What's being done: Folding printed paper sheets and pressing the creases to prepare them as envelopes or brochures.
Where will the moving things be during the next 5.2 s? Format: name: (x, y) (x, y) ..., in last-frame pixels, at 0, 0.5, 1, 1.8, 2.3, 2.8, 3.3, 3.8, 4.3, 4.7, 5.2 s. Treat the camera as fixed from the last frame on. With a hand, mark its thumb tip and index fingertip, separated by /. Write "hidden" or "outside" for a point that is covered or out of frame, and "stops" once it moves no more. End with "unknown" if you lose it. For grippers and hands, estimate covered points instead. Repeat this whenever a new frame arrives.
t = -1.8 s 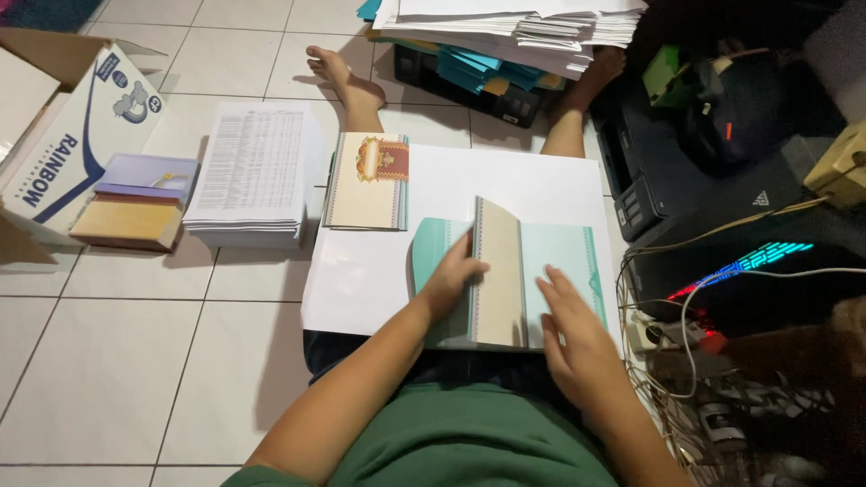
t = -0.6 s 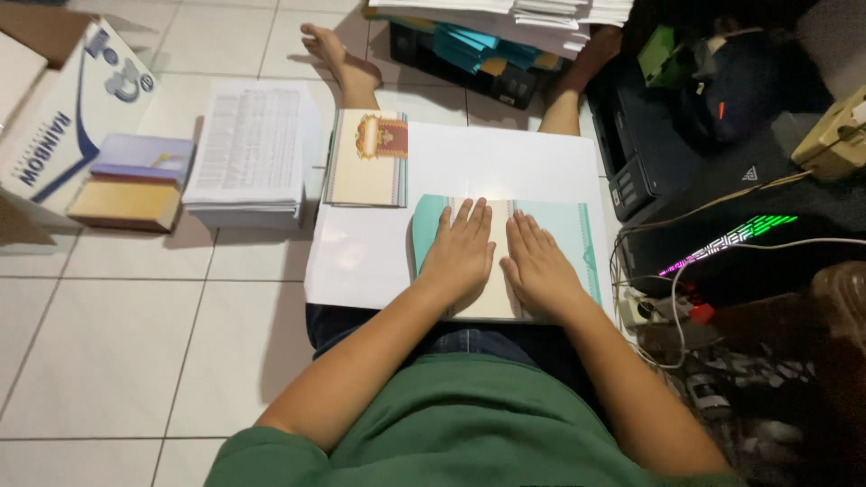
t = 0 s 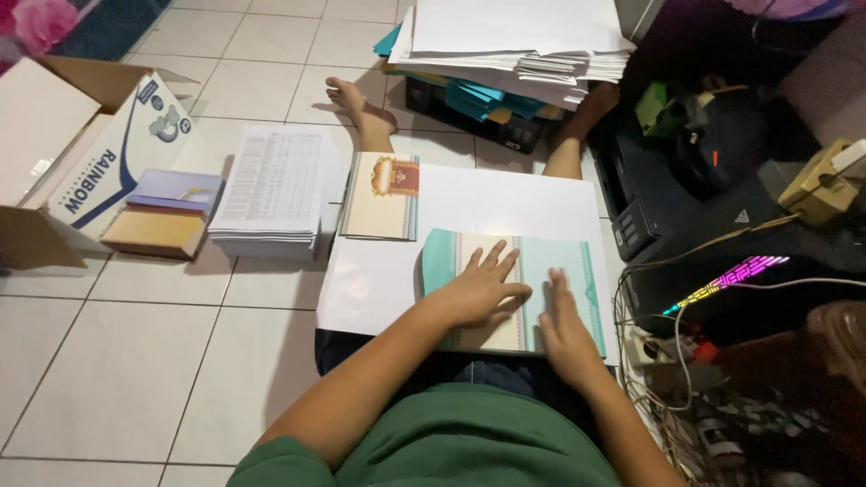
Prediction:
teal and cream printed invitation sheet: (484, 291) (487, 293) (539, 253) (493, 294) (492, 294) (494, 293) (492, 297) (498, 293) (491, 293) stops
left hand: (508, 316)/(525, 288) (502, 344)/(541, 283) (496, 232)/(512, 215) (484, 282)/(495, 253) (480, 282)/(494, 251) (486, 281)/(492, 249) (492, 279)/(498, 285) (521, 300)/(530, 290) (509, 285)/(503, 258) (500, 282)/(498, 250) (489, 271)/(479, 241)
right hand: (543, 314)/(557, 270) (571, 310)/(582, 267) (613, 299)/(568, 277) (528, 320)/(517, 298) (509, 293)/(509, 260) (504, 279)/(504, 244) (545, 311)/(539, 284) (568, 303)/(550, 287) (523, 332)/(528, 288) (510, 289)/(509, 254) (515, 319)/(517, 282)

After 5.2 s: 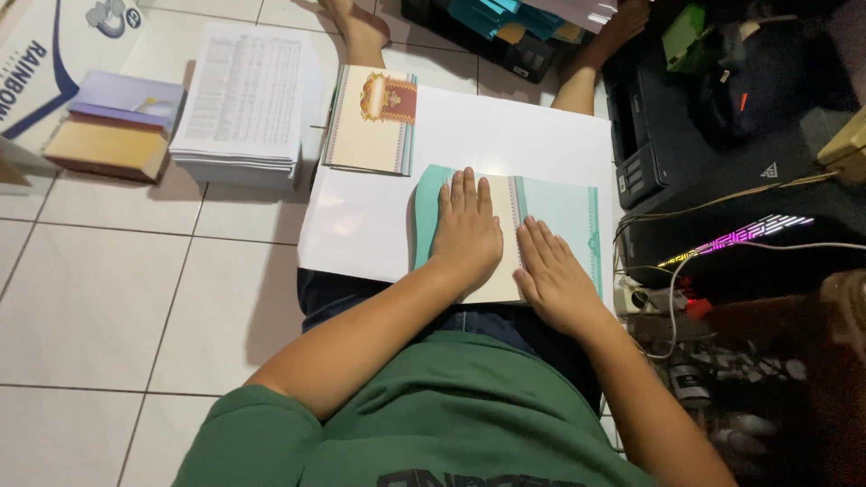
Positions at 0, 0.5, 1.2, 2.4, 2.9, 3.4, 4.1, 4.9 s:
teal and cream printed invitation sheet: (487, 239) (485, 239) (485, 240) (593, 173) (377, 106) (379, 122) stops
left hand: (492, 216)/(483, 182) (486, 217)/(481, 187) (503, 274)/(473, 222) (500, 231)/(506, 220) (345, 145)/(344, 146) (345, 153)/(333, 146) (346, 153)/(311, 135) (393, 175)/(372, 149)
right hand: (515, 269)/(519, 228) (502, 235)/(511, 198) (500, 211)/(509, 177) (575, 233)/(578, 222) (542, 246)/(532, 241) (541, 249)/(531, 246) stops

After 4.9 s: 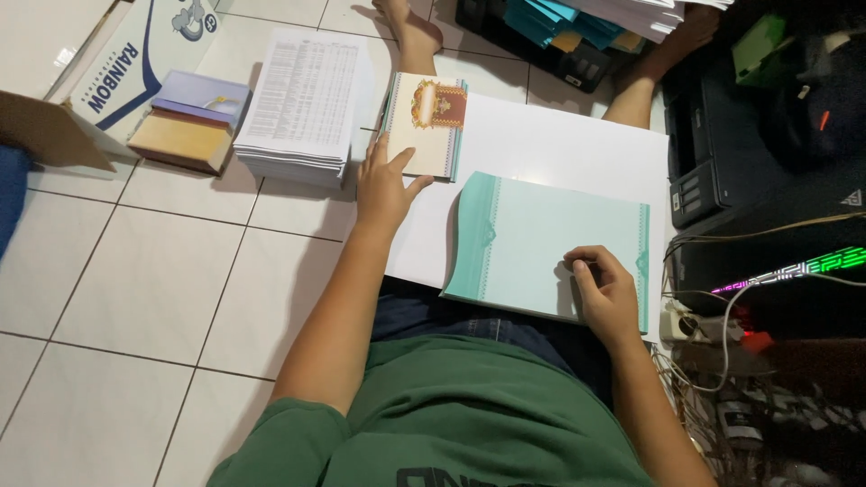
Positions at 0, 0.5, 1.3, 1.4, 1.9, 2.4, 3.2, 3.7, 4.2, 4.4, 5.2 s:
teal and cream printed invitation sheet: (548, 249) (548, 249) (548, 246) (546, 247) (547, 243) (518, 248) (515, 249) (518, 249) (519, 248) (518, 248) (510, 248)
left hand: (432, 178)/(413, 152) (522, 217)/(519, 184) (568, 277)/(566, 230) (568, 277)/(565, 231) (560, 239)/(566, 240) (535, 224)/(529, 169) (534, 248)/(539, 211) (535, 247)/(532, 206) stops
right hand: (577, 262)/(565, 259) (575, 263)/(564, 259) (616, 276)/(647, 258) (616, 275)/(647, 259) (585, 288)/(553, 259) (565, 297)/(541, 262) (544, 249)/(561, 213) (547, 243)/(564, 205) (543, 268)/(560, 229) (546, 241)/(562, 205) (542, 264)/(556, 224)

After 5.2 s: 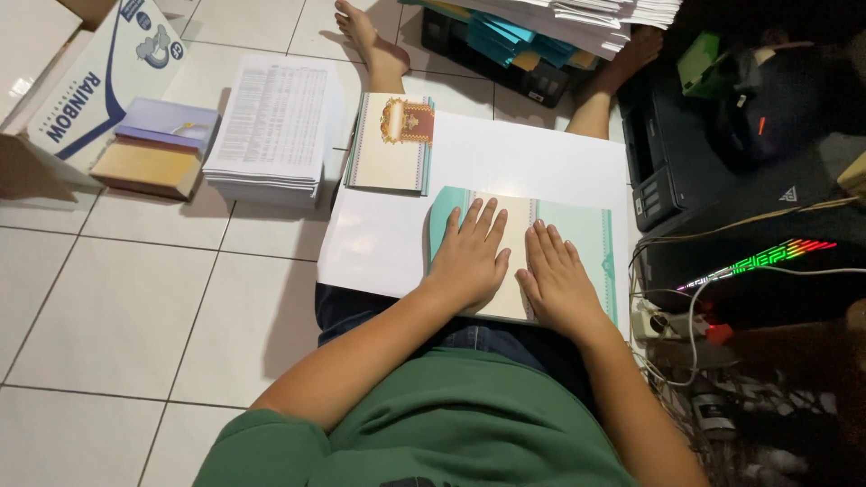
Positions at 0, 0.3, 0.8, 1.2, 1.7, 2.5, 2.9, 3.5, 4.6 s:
teal and cream printed invitation sheet: (487, 254) (491, 253) (487, 253) (488, 256) (491, 255) (514, 192) (507, 256) stops
left hand: (507, 250)/(504, 214) (506, 249)/(506, 214) (509, 251)/(509, 218) (509, 312)/(541, 252) (503, 322)/(541, 248) (461, 167)/(455, 162) (504, 236)/(503, 193) (526, 267)/(521, 224) (507, 252)/(500, 220)
right hand: (518, 270)/(531, 231) (544, 282)/(528, 239) (521, 294)/(529, 243) (526, 301)/(553, 238) (555, 280)/(562, 234) (551, 281)/(561, 238) (557, 292)/(558, 259) (542, 250)/(529, 213) (550, 314)/(539, 270)

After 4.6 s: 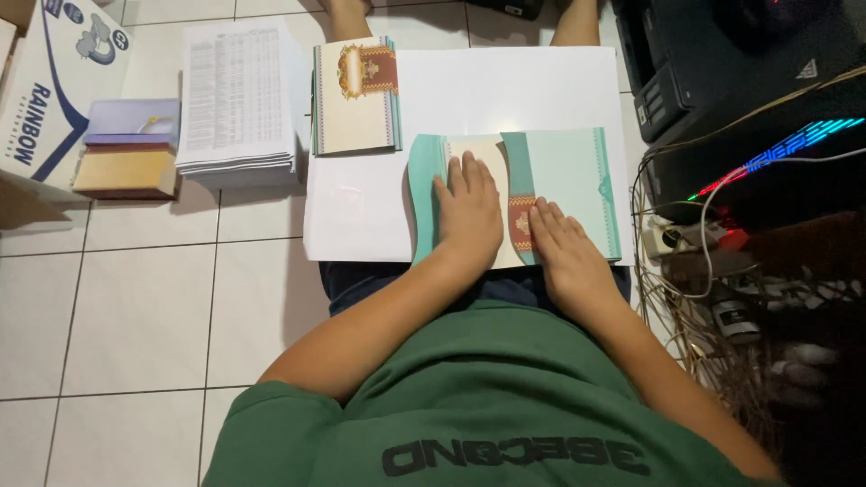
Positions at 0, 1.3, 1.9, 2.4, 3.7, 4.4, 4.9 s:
teal and cream printed invitation sheet: (494, 200) (486, 198) (484, 197) (486, 200) (552, 149) (364, 89) (352, 103)
left hand: (495, 196)/(482, 164) (507, 196)/(504, 161) (501, 195)/(497, 153) (497, 194)/(491, 155) (486, 206)/(483, 189) (343, 123)/(316, 103) (468, 156)/(460, 120)
right hand: (549, 252)/(530, 209) (524, 208)/(527, 165) (515, 211)/(513, 166) (518, 230)/(522, 185) (554, 191)/(550, 208) (561, 202)/(526, 210) (546, 206)/(524, 208)

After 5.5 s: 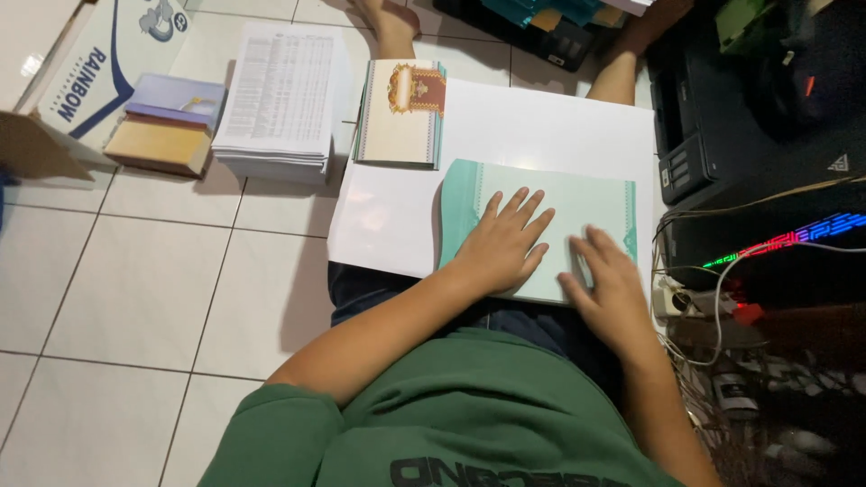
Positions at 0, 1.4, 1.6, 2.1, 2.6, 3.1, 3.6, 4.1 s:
teal and cream printed invitation sheet: (541, 233) (545, 228) (541, 229) (531, 225) (536, 225) (528, 222) (508, 227) (506, 229)
left hand: (545, 245)/(552, 211) (545, 245)/(551, 210) (552, 246)/(552, 225) (543, 231)/(541, 242) (548, 233)/(550, 231) (537, 231)/(527, 226) (511, 197)/(515, 150) (536, 239)/(542, 199)
right hand: (561, 274)/(570, 239) (633, 281)/(638, 224) (581, 290)/(573, 251) (581, 283)/(564, 248) (652, 276)/(622, 237) (602, 274)/(621, 247) (556, 281)/(539, 243) (551, 258)/(539, 217)

